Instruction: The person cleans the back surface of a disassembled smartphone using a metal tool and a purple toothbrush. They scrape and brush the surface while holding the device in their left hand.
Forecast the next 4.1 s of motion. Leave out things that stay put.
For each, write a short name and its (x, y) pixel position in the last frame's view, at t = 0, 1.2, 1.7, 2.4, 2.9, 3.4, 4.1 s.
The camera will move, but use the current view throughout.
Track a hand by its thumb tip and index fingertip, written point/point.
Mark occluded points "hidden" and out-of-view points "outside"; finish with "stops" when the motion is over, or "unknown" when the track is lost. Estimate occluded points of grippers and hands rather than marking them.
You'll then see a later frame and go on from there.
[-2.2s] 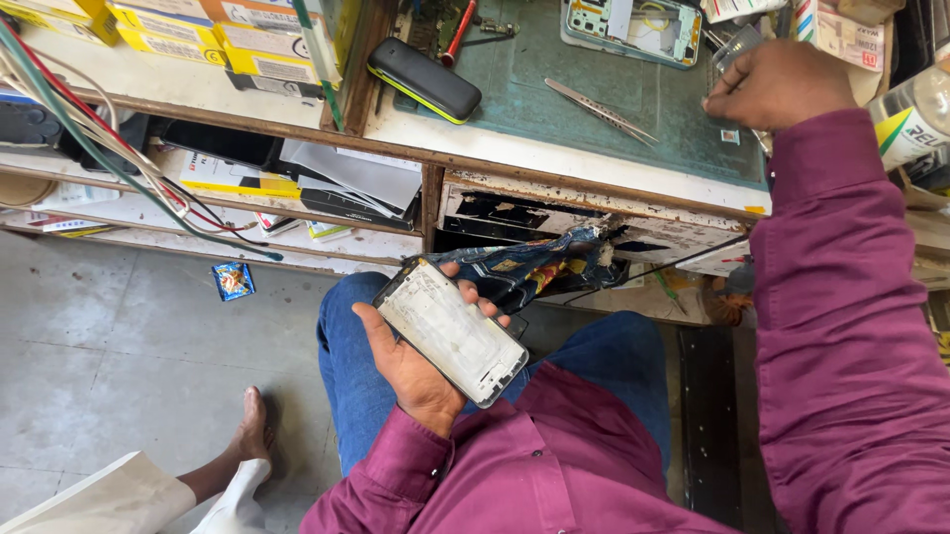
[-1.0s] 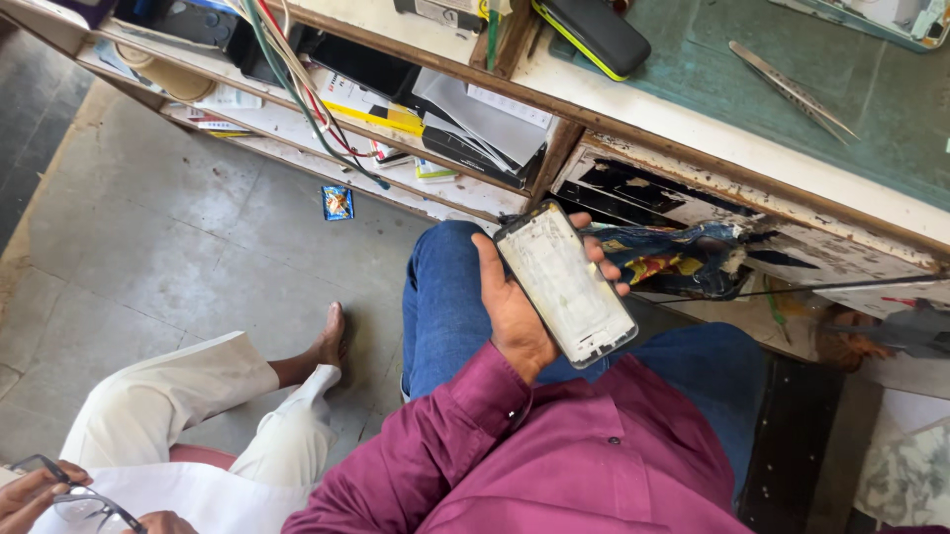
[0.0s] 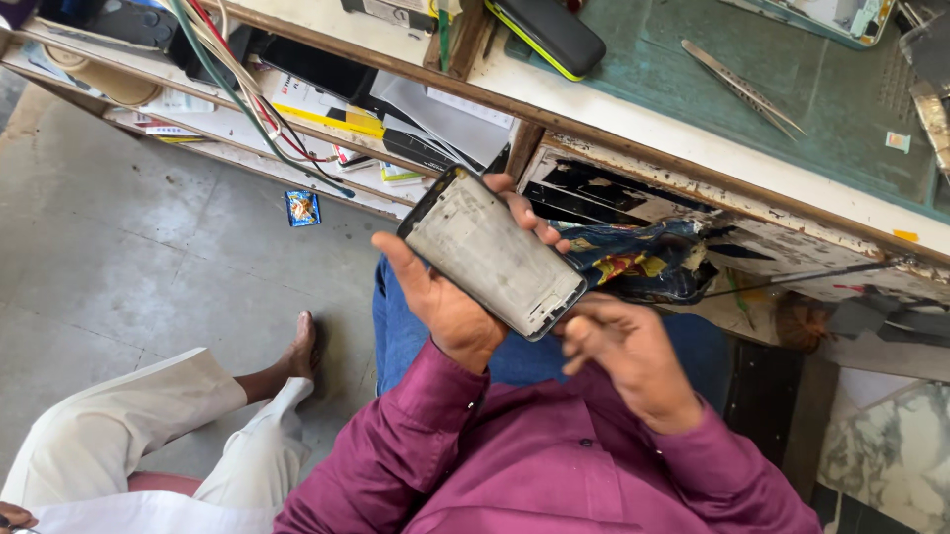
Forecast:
disassembled smartphone frame: (493, 254) (526, 337) (529, 339) (534, 347) (535, 348) (532, 346) (529, 343)
small metal scraper blade: hidden (627, 277) (601, 285) (583, 288) stops
left hand: (367, 242)/(501, 187) (501, 287)/(581, 264) (500, 283)/(567, 266) (507, 291)/(572, 286) (515, 291)/(576, 290) (510, 288)/(574, 286) (507, 289)/(571, 284)
right hand: (578, 326)/(560, 318) (640, 285)/(640, 269) (615, 294)/(608, 280) (595, 296)/(594, 284) (591, 297)/(591, 288) stops

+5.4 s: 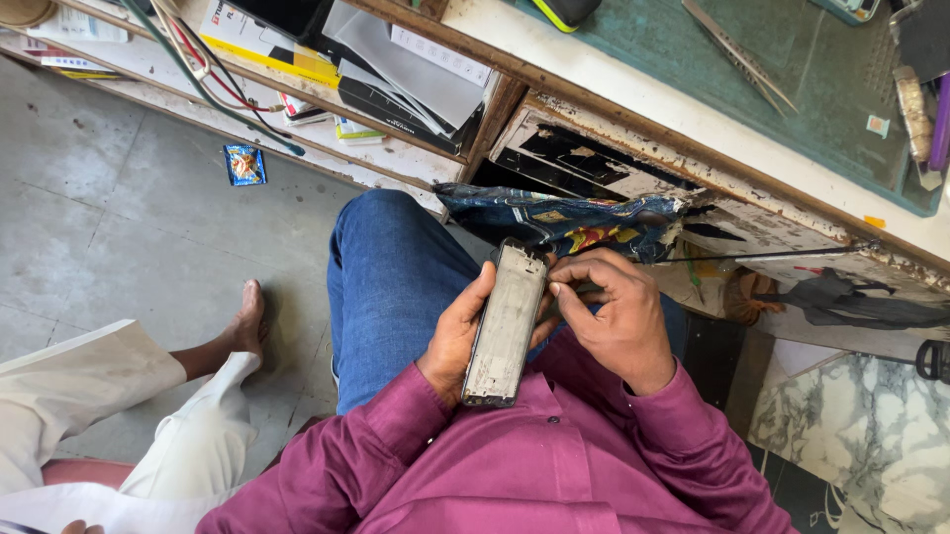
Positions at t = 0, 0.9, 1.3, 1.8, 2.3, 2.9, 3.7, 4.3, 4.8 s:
disassembled smartphone frame: (505, 323) (499, 318) (497, 315) (493, 315) (490, 313) (505, 290) (467, 276) (503, 275) (478, 267)
left hand: (483, 268)/(540, 266) (469, 256)/(541, 248) (463, 248)/(542, 239) (456, 251)/(536, 237) (444, 248)/(530, 225) (454, 226)/(533, 211) (401, 225)/(485, 176) (450, 212)/(528, 189) (420, 209)/(503, 168)
right hand: (557, 287)/(555, 276) (552, 282)/(552, 273) (551, 288)/(550, 278) (539, 323)/(540, 313) (588, 257)/(595, 243) (597, 122)/(609, 103) (569, 99)/(566, 84) (600, 134)/(601, 131) (706, 146)/(708, 131)

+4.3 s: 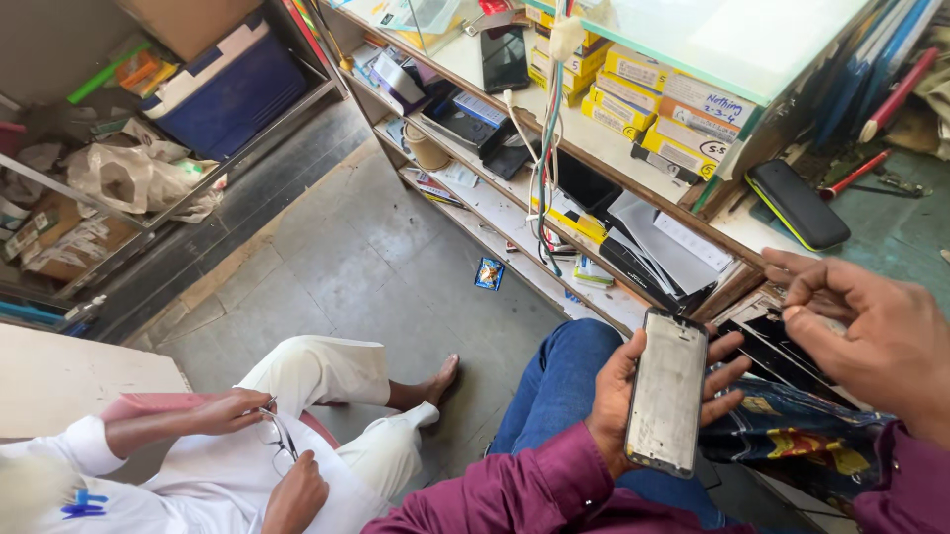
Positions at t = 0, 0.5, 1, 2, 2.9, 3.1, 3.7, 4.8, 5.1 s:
disassembled smartphone frame: (667, 392) (648, 374) (673, 403) (678, 397) (673, 418) (674, 424) (681, 443) (674, 438) (670, 416)
small metal scraper blade: hidden hidden hidden (783, 372) (749, 374) (742, 370) (713, 364) (679, 388) (645, 423)
left hand: (637, 326)/(711, 330) (618, 313)/(694, 308) (652, 332)/(734, 338) (653, 327)/(725, 344) (651, 344)/(720, 336) (651, 350)/(723, 349) (664, 374)/(725, 411) (661, 367)/(720, 395) (648, 349)/(728, 366)
right hand: (790, 307)/(792, 306) (898, 346)/(901, 334) (835, 374)/(834, 357) (812, 380)/(798, 371) (770, 391)/(761, 370) (763, 388)/(750, 363) (722, 372)/(726, 363) (688, 397)/(691, 386) (654, 435)/(659, 424)

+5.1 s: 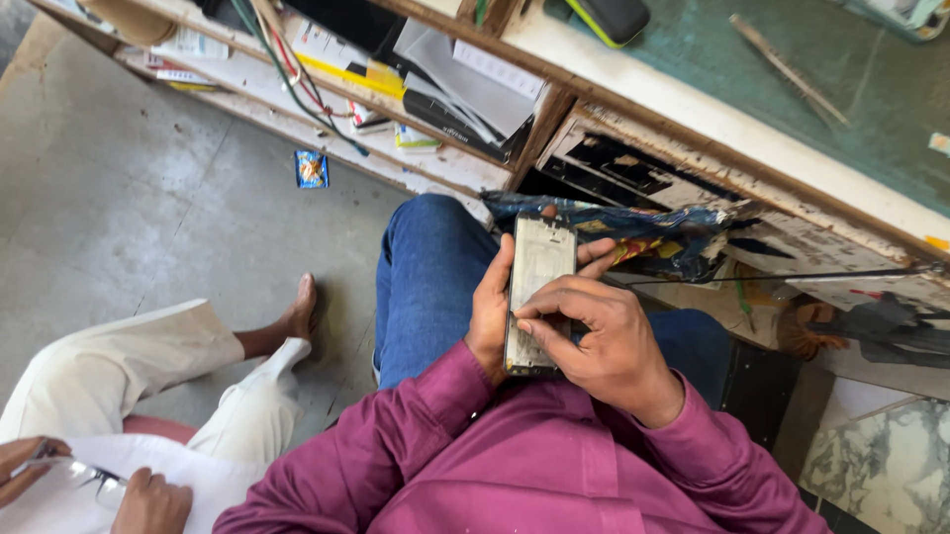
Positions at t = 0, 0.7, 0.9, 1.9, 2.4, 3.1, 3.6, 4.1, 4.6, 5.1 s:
disassembled smartphone frame: (540, 294) (542, 291) (540, 291) (547, 294) (553, 298) (549, 298) (554, 301) (557, 312) (551, 300) (550, 301)
small metal scraper blade: (514, 317) (514, 348) (512, 348) (509, 355) (515, 346) (505, 361) (522, 322) (531, 295) (515, 354) (518, 342)
left hand: (502, 231)/(582, 222) (500, 227)/(568, 212) (502, 226)/(568, 213) (511, 236)/(580, 223) (515, 236)/(592, 228) (517, 237)/(584, 222) (523, 238)/(590, 229) (529, 250)/(585, 267) (525, 245)/(584, 236) (524, 246)/(579, 248)
right hand: (526, 326)/(527, 313) (529, 356)/(527, 343) (529, 354)/(527, 341) (525, 358)/(524, 346) (531, 348)/(535, 340) (523, 362)/(524, 350) (536, 327)/(539, 318) (545, 301)/(548, 293) (532, 354)/(532, 343) (533, 345)/(535, 335)

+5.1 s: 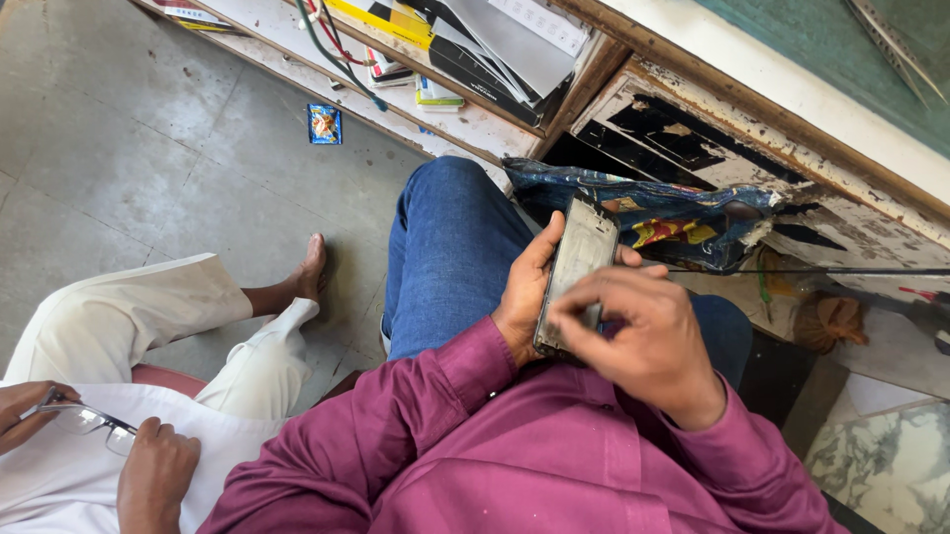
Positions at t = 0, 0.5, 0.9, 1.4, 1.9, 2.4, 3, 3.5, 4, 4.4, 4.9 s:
small metal scraper blade: (546, 314) (561, 300) (561, 307) (541, 340) (560, 301) (557, 303) (546, 317) (550, 319) (567, 275) (591, 255) (678, 224)
left hand: (553, 215)/(612, 221) (556, 214)/(611, 223) (559, 217)/(609, 234) (557, 219)/(612, 228) (557, 212)/(614, 224) (558, 214)/(614, 234) (558, 217)/(607, 230) (553, 211)/(608, 226) (556, 207)/(615, 218) (549, 211)/(617, 223) (561, 246)/(640, 188)
right hand: (562, 319)/(565, 309) (573, 305)/(574, 293) (572, 310)/(576, 300) (559, 334)/(561, 323) (569, 309)/(572, 302) (569, 312)/(572, 305) (567, 320)/(570, 307) (563, 315)/(565, 305) (574, 288)/(578, 279) (601, 264)/(604, 252) (691, 234)/(698, 213)

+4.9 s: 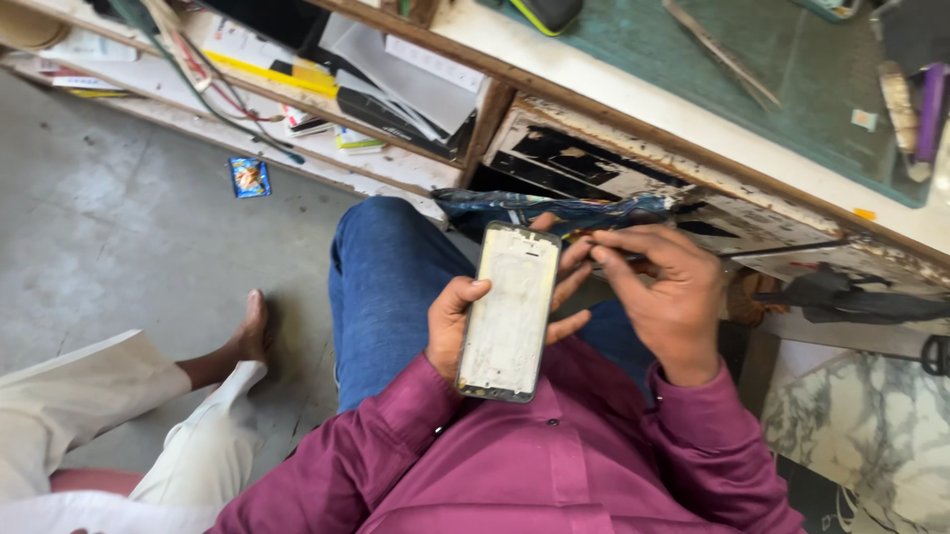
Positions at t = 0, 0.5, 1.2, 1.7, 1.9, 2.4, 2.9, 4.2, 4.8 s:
disassembled smartphone frame: (509, 311) (508, 312) (506, 308) (501, 305) (502, 305) (496, 300) (495, 303) (482, 293) (480, 291)
small metal scraper blade: (589, 243) (562, 260) (550, 301) (562, 274) (549, 292) (541, 306) (543, 276) (525, 319) (518, 328)
left hand: (478, 283)/(550, 215) (479, 283)/(550, 220) (476, 283)/(547, 219) (470, 282)/(539, 215) (469, 281)/(540, 212) (461, 273)/(530, 203) (460, 277)/(531, 207) (451, 271)/(510, 196) (448, 266)/(506, 190)
right hand: (602, 252)/(605, 232) (575, 268)/(572, 254) (567, 302)/(563, 292) (574, 289)/(570, 275) (560, 301)/(556, 288) (556, 316)/(552, 306) (562, 293)/(557, 278) (539, 333)/(539, 322) (534, 340)/(531, 325)

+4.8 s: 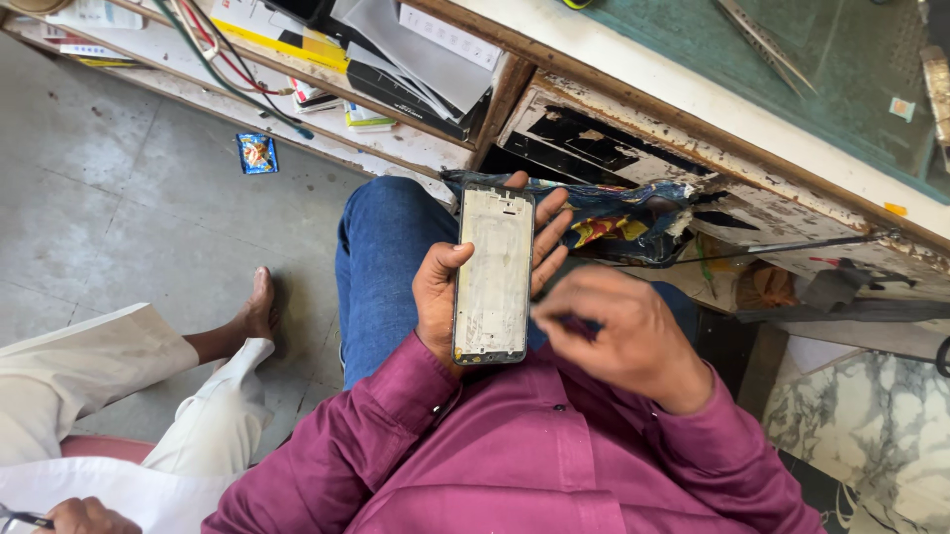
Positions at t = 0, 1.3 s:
small metal scraper blade: (530, 313) (531, 333)
left hand: (461, 247)/(522, 171) (450, 243)/(506, 160)
right hand: (546, 326)/(544, 310) (550, 347)/(545, 333)

